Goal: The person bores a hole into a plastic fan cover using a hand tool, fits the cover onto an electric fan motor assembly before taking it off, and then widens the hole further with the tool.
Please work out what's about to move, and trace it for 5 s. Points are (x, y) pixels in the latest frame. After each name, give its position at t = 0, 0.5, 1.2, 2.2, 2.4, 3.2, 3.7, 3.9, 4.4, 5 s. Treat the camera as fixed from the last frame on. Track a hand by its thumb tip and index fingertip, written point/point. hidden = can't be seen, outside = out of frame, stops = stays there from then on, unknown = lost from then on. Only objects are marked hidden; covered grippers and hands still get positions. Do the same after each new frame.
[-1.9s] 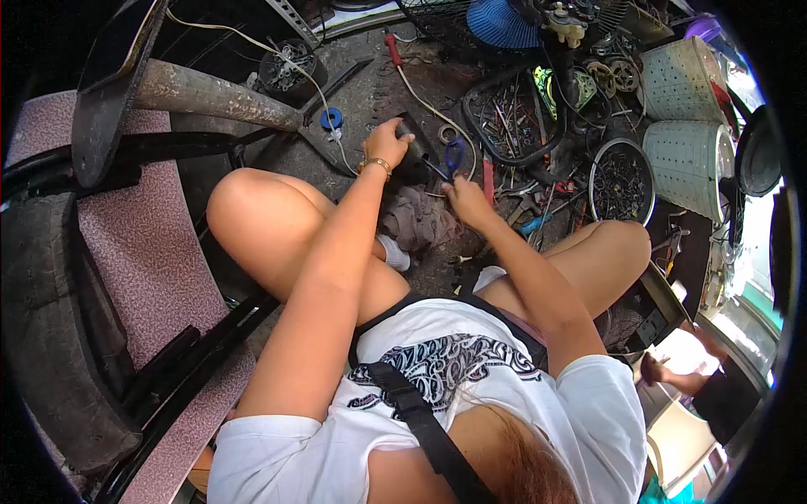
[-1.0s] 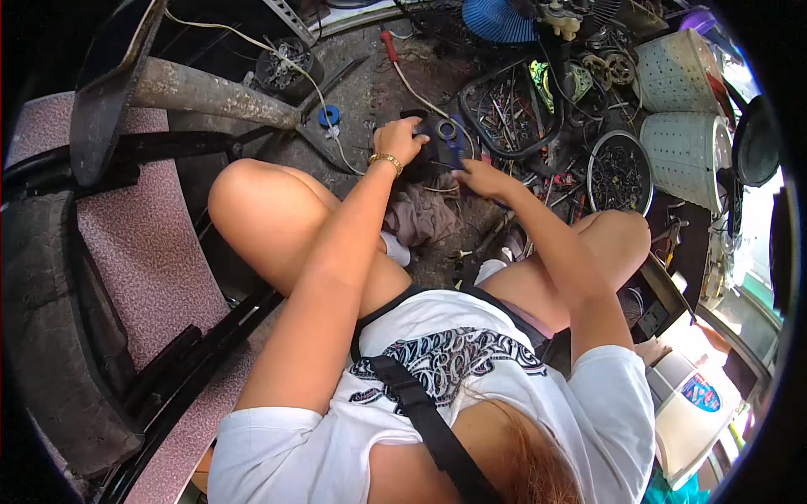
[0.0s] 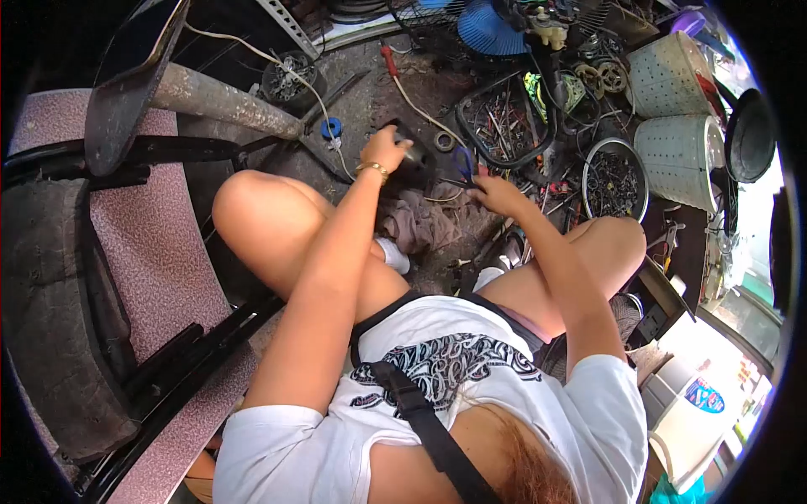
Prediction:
black plastic motor cover: (409, 154) (439, 163) (442, 188) (458, 188) (463, 174) (606, 50) (556, 15) (554, 15) (540, 32) (484, 92)
electric fan with blue blades: (523, 25) (523, 25) (523, 25) (523, 25) (523, 25) (523, 25) outside outside outside (423, 86)
blue-handled scissors: (465, 173) (462, 231) stops
left hand: (411, 142)/(394, 126) (420, 167)/(419, 145) (462, 195)/(470, 167) (402, 194)/(423, 181) (417, 198)/(433, 167) (453, 2)/outside outside outside outside (404, 56)/(403, 40)
right hand: (469, 197)/(471, 185) (509, 180)/(470, 148) (523, 189)/(459, 165) (523, 201)/(502, 149) (509, 193)/(512, 152) (584, 84)/(661, 64) (533, 48)/(591, 11) (527, 51)/(594, 14) (536, 66)/(550, 57) (528, 126)/(536, 111)

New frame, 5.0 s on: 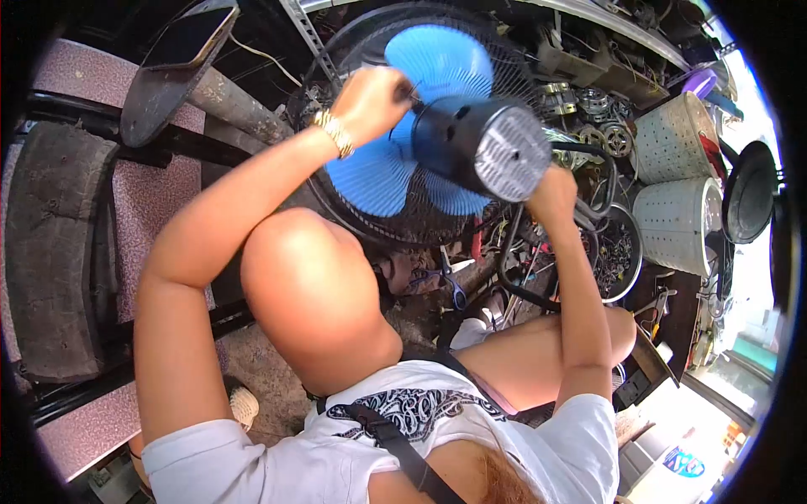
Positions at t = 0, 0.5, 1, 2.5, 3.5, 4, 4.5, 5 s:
black plastic motor cover: (482, 145) (407, 191) (378, 163) (387, 161) (388, 164) (389, 167) (398, 167) (416, 172)
electric fan with blue blades: (426, 132) (384, 173) (367, 175) (379, 183) (383, 177) (384, 176) (395, 176) (379, 135)
left hand: (408, 101)/(410, 87) (344, 168)/(344, 158) (350, 163)/(352, 156) (363, 190)/(361, 164) (359, 145)/(368, 154) (362, 148)/(367, 156) (367, 150)/(370, 151) (368, 185)/(377, 122)
right hand: (518, 181)/(528, 167) (457, 208)/(456, 180) (391, 193)/(362, 117) (407, 178)/(365, 121) (407, 184)/(373, 120) (414, 182)/(378, 124) (458, 202)/(455, 166) (463, 204)/(460, 171)

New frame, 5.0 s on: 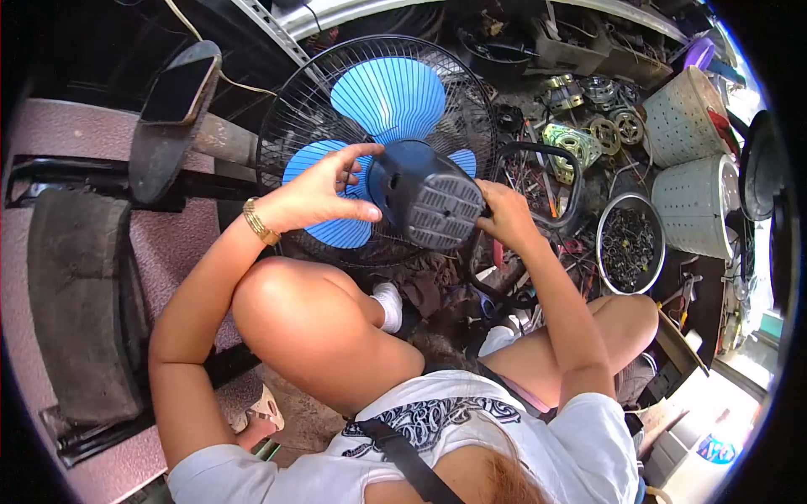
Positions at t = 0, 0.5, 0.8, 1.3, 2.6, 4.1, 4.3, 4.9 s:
black plastic motor cover: (426, 195) (445, 200) (440, 195) (441, 193) (423, 198) (437, 199) (432, 198) (440, 194)
electric fan with blue blades: (385, 161) (380, 167) (368, 163) (363, 168) (435, 154) (433, 167) (441, 166) (436, 195)
left hand: (377, 220)/(380, 151) (417, 226)/(389, 161) (426, 223)/(394, 158) (434, 222)/(400, 167) (414, 211)/(367, 164) (417, 212)/(379, 159) (424, 208)/(381, 155) (406, 188)/(377, 155)
right hand: (478, 219)/(471, 186) (486, 216)/(482, 168) (467, 270)/(487, 159) (461, 245)/(485, 165) (500, 207)/(508, 168) (461, 229)/(475, 171) (463, 227)/(471, 170) (474, 222)/(479, 151)

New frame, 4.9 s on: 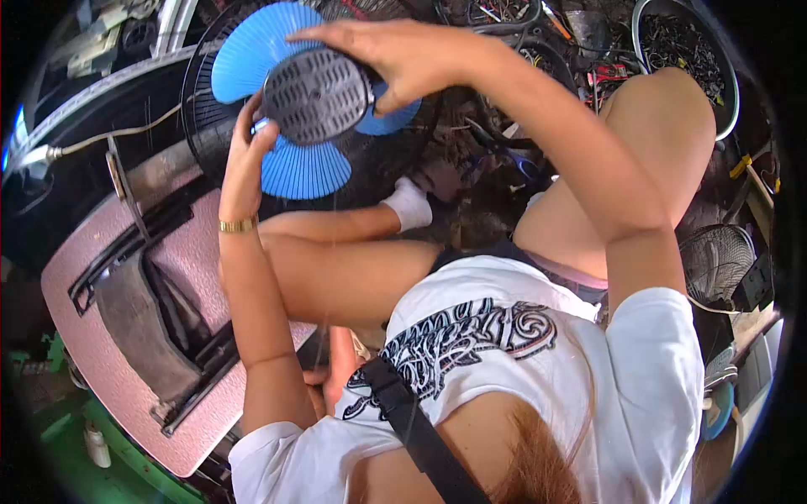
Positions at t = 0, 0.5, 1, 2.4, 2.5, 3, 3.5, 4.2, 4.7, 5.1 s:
black plastic motor cover: (317, 96) (311, 109) (319, 102) (326, 98) (325, 97) (326, 98) (330, 105) (332, 102) (329, 97) (313, 84)
electric fan with blue blades: (311, 101) (311, 107) (306, 95) (309, 76) (309, 75) (307, 75) (308, 75) (308, 76) (296, 79) (276, 74)
left hand: (270, 120)/(260, 96) (273, 113)/(265, 92) (281, 117)/(262, 92) (296, 139)/(261, 86) (296, 136)/(261, 87) (298, 140)/(263, 87) (306, 152)/(267, 85) (308, 151)/(266, 85) (317, 153)/(265, 87) (346, 148)/(265, 78)
right hand: (378, 99)/(291, 40) (363, 118)/(253, 86) (380, 122)/(271, 92) (385, 114)/(329, 39) (387, 114)/(330, 38) (394, 114)/(337, 42) (402, 116)/(359, 54) (403, 114)/(365, 56) (411, 103)/(361, 41) (366, 153)/(281, 57)

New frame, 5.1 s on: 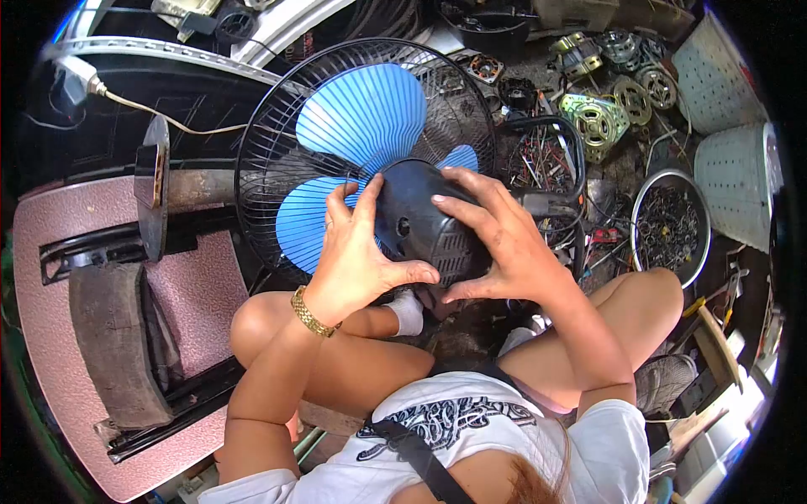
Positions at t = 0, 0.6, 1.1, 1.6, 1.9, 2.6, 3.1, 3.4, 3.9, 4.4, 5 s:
black plastic motor cover: (431, 222) (433, 223) (466, 227) (544, 237) (713, 268) (171, 163) (145, 88) hidden (421, 113) (388, 197) (348, 194)
electric fan with blue blades: (368, 170) (362, 175) (376, 166) (422, 188) (322, 321) (471, 170) (483, 168) (632, 72) (722, 73) (721, 75) (707, 87)
left hand: (433, 284)/(371, 178) (443, 282)/(372, 182) (463, 281)/(401, 177) unknown
right hand: (453, 297)/(436, 197) (456, 297)/(450, 206) (485, 297)/(505, 211) (555, 303)/(609, 211) unknown

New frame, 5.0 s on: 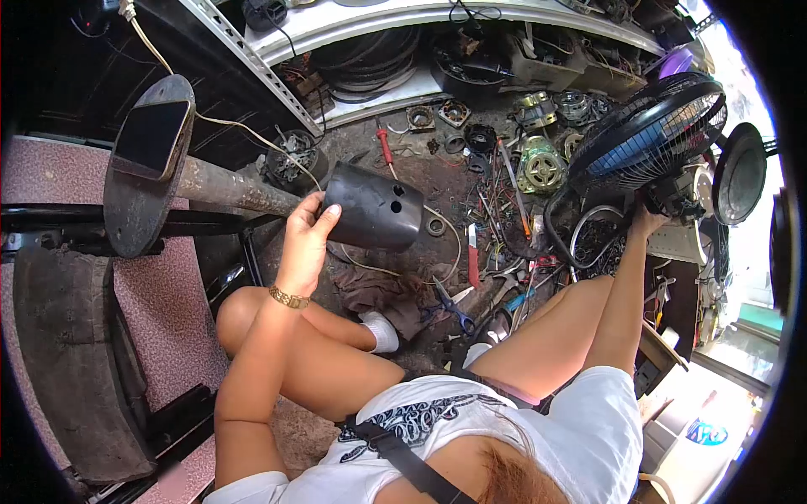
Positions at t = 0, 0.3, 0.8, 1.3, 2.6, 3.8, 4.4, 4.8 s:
black plastic motor cover: (372, 208) (347, 184) (328, 186) (339, 160) (396, 189) (403, 193) (399, 192) (396, 197)
red-handled soldering iron: (385, 144) (385, 144) (385, 144) (432, 155) (469, 233) (471, 244) (469, 237) (466, 240)
left hand: (335, 205)/(341, 194) (308, 183)/(314, 172) (284, 150)/(290, 168) (317, 108)/(321, 130) (414, 123)/(390, 129) (427, 130)/(401, 142) (421, 128)/(395, 140) (423, 137)/(399, 134)
right hand: (637, 188)/(659, 185) (631, 218)/(642, 226) (389, 149)/(403, 144) (433, 167)/(441, 163) (496, 249)/(487, 232) (491, 256)/(487, 242) stops

